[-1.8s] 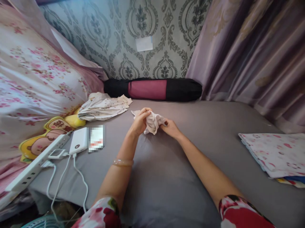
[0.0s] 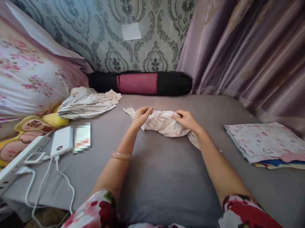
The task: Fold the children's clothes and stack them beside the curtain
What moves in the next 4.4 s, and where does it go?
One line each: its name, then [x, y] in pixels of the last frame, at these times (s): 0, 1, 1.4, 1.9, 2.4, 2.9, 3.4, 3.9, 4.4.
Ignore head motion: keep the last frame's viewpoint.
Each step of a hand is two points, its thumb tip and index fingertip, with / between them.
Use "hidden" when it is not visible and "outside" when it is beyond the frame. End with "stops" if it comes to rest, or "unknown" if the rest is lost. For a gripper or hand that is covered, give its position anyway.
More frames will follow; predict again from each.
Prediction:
white patterned long-sleeve child's shirt: [167, 125] [168, 122] [167, 122] [162, 115] [164, 89] [166, 98] [165, 90] [168, 94] [166, 94]
left hand: [154, 109]/[154, 111] [152, 111]/[151, 112] [148, 109]/[148, 109] [133, 95]/[131, 98] [133, 60]/[132, 62] [142, 66]/[139, 68] [138, 54]/[136, 56] [144, 63]/[144, 65] [134, 65]/[136, 67]
right hand: [172, 116]/[172, 117] [177, 115]/[176, 115] [179, 119]/[181, 123] [200, 106]/[195, 105] [205, 67]/[202, 70] [196, 68]/[194, 74] [203, 57]/[199, 62] [201, 64]/[198, 68] [199, 69]/[197, 75]

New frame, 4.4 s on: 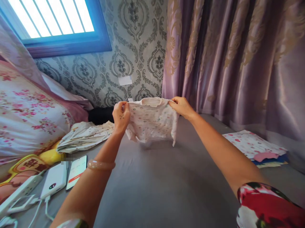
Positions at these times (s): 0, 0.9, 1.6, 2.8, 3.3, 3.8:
white patterned long-sleeve child's shirt: [151, 119] [152, 149] [152, 152] [152, 147] stops
left hand: [127, 104]/[129, 104] [139, 134]/[140, 135] [145, 133]/[144, 133] [138, 131]/[134, 134] [125, 141]/[121, 144] [120, 140]/[116, 142]
right hand: [169, 102]/[169, 104] [165, 132]/[165, 133] [159, 132]/[159, 132] [168, 124]/[168, 129] [178, 134]/[179, 135] [184, 129]/[186, 134]

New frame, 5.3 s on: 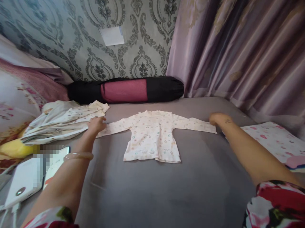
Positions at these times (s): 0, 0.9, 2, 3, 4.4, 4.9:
left hand: [106, 124]/[106, 121] [139, 114]/[138, 113] [106, 130]/[103, 124] [126, 153]/[122, 158] [132, 129]/[128, 131] [131, 130]/[129, 131]

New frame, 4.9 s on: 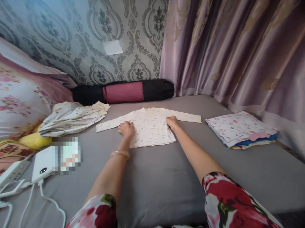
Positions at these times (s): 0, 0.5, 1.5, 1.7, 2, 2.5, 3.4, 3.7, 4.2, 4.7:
left hand: [131, 123]/[129, 125] [130, 124]/[129, 124] [142, 123]/[138, 119] [145, 124]/[143, 123] [144, 132]/[143, 127] [149, 133]/[147, 131] [157, 137]/[157, 132] [160, 140]/[151, 129] [153, 133]/[146, 128] [145, 133]/[133, 129]

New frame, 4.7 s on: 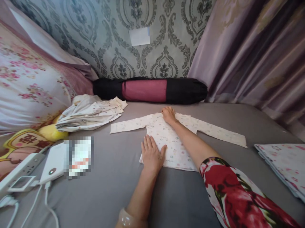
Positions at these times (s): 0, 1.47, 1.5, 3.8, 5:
left hand: [164, 146]/[150, 137] [169, 150]/[160, 139] [169, 150]/[160, 139] [190, 153]/[185, 145] [196, 129]/[191, 119]
right hand: [163, 112]/[161, 113] [172, 141]/[172, 132] [172, 144]/[172, 134] [231, 119]/[233, 116] [238, 109]/[238, 110]

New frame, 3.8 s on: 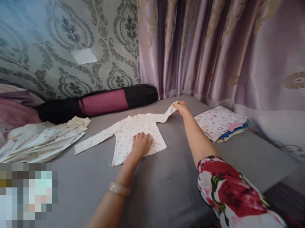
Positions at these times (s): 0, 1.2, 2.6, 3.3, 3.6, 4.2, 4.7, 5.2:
left hand: [152, 140]/[150, 136] [156, 121]/[152, 115] [127, 122]/[126, 123] [132, 126]/[131, 122] [132, 126]/[131, 123] [129, 127]/[129, 121] stops
right hand: [173, 107]/[173, 105] [173, 99]/[173, 100] [136, 116]/[132, 115] [138, 123]/[134, 118] [152, 125]/[152, 115] [156, 123]/[154, 119] [153, 116]/[152, 114] [149, 116]/[153, 111]

